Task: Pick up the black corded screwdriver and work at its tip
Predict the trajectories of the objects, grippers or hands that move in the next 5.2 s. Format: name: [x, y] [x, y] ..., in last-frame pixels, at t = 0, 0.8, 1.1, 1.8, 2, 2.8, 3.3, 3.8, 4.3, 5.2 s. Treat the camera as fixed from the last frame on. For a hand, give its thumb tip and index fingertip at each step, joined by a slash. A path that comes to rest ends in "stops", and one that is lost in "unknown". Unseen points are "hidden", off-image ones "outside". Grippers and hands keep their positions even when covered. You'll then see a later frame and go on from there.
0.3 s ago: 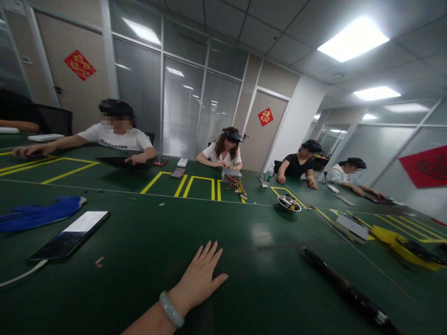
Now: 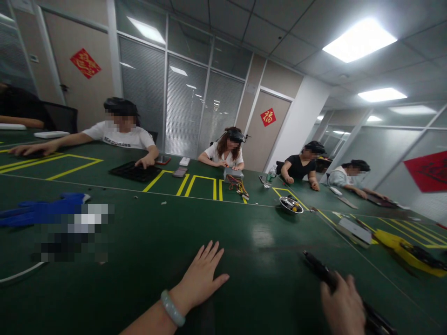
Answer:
black corded electric screwdriver: [344, 290] [344, 290] [344, 290] [344, 290] [344, 290] [337, 284] [252, 242] [196, 249] [193, 251] [192, 253]
left hand: [227, 276]/[226, 250] [214, 276]/[226, 256] [215, 277]/[226, 257] [226, 275]/[226, 249] [227, 275]/[226, 249] unknown
right hand: [311, 275]/[318, 261] [204, 282]/[198, 260] [204, 283]/[199, 260] [277, 244]/[280, 234] unknown

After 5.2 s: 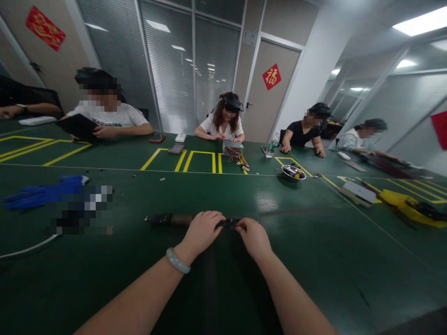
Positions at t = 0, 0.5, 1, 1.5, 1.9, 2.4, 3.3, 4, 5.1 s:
black corded electric screwdriver: [186, 221] [186, 220] [185, 221] [180, 221] [179, 224] [179, 223] [181, 227] [183, 227] [309, 230]
left hand: [221, 227]/[226, 220] [221, 225]/[225, 222] [222, 226]/[224, 224] [220, 230]/[223, 228] [220, 236]/[223, 235] [222, 235]/[220, 234] [220, 246]/[225, 234] [216, 238]/[223, 221] [219, 250]/[223, 226]
right hand: [239, 227]/[237, 228] [235, 226]/[233, 226] [231, 226]/[228, 226] [230, 230]/[228, 232] [229, 235]/[226, 239] [230, 235]/[227, 238] [230, 234]/[227, 237] [228, 231]/[224, 229] [294, 225]/[296, 214]

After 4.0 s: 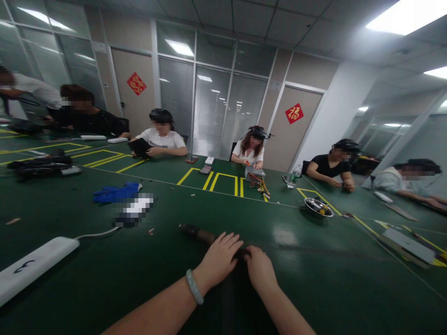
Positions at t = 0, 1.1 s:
black corded electric screwdriver: [212, 240] [338, 274]
left hand: [237, 259]/[245, 243] [240, 272]/[244, 248]
right hand: [249, 255]/[244, 252] [319, 263]/[322, 253]

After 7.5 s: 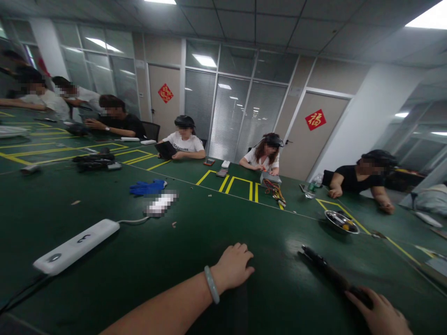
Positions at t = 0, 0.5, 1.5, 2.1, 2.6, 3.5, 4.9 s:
black corded electric screwdriver: [339, 281] [243, 244] [233, 239] [232, 235] [230, 233] [228, 236] [226, 236]
left hand: [256, 272]/[255, 258] [244, 261]/[259, 237] [234, 251]/[239, 241] [255, 250]/[258, 249] [255, 255]/[257, 253] [258, 254]/[257, 256] [256, 244]/[260, 247]
right hand: [352, 290]/[356, 288] [250, 254]/[251, 242] [276, 261]/[277, 263] [271, 263]/[268, 260] [265, 262]/[262, 262] [266, 261]/[261, 249] [263, 258]/[261, 255]

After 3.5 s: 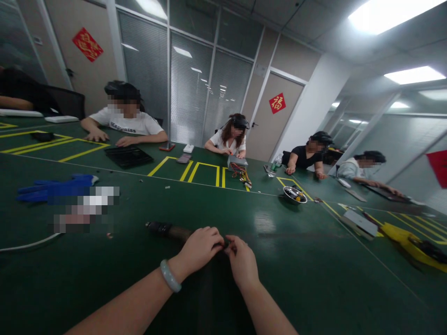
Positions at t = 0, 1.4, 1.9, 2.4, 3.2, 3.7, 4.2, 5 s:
black corded electric screwdriver: [186, 235] [185, 234] [298, 253] [331, 265] [331, 265] [331, 265] [329, 265] [224, 234]
left hand: [223, 246]/[223, 246] [220, 236]/[224, 239] [219, 238]/[222, 229] [221, 249]/[223, 230] [219, 252]/[225, 234] unknown
right hand: [232, 249]/[227, 237] [229, 246]/[228, 243] [340, 277]/[336, 279] [333, 259]/[338, 251] [206, 263]/[207, 235] [369, 285]/[382, 282] [362, 281]/[358, 279] [242, 227]/[239, 234]

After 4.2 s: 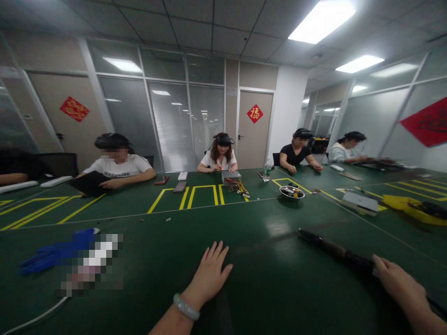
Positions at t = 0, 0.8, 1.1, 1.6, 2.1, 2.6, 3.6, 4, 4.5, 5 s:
black corded electric screwdriver: [339, 252] [230, 250] [198, 258] [200, 257] [197, 259] stops
left hand: [231, 266]/[229, 248] [232, 267]/[239, 242] [223, 262]/[232, 241] [230, 264]/[234, 249] [231, 264]/[235, 255] [233, 261]/[235, 258] [233, 266]/[235, 262] [234, 265]/[233, 263] stops
right hand: [375, 259]/[373, 259] [246, 238]/[246, 246] [234, 255]/[235, 247] [264, 262]/[262, 261] [250, 260]/[248, 257] [247, 259]/[246, 258] [244, 262]/[242, 265] [242, 263]/[241, 267] [241, 261]/[239, 265] [239, 260]/[238, 264]

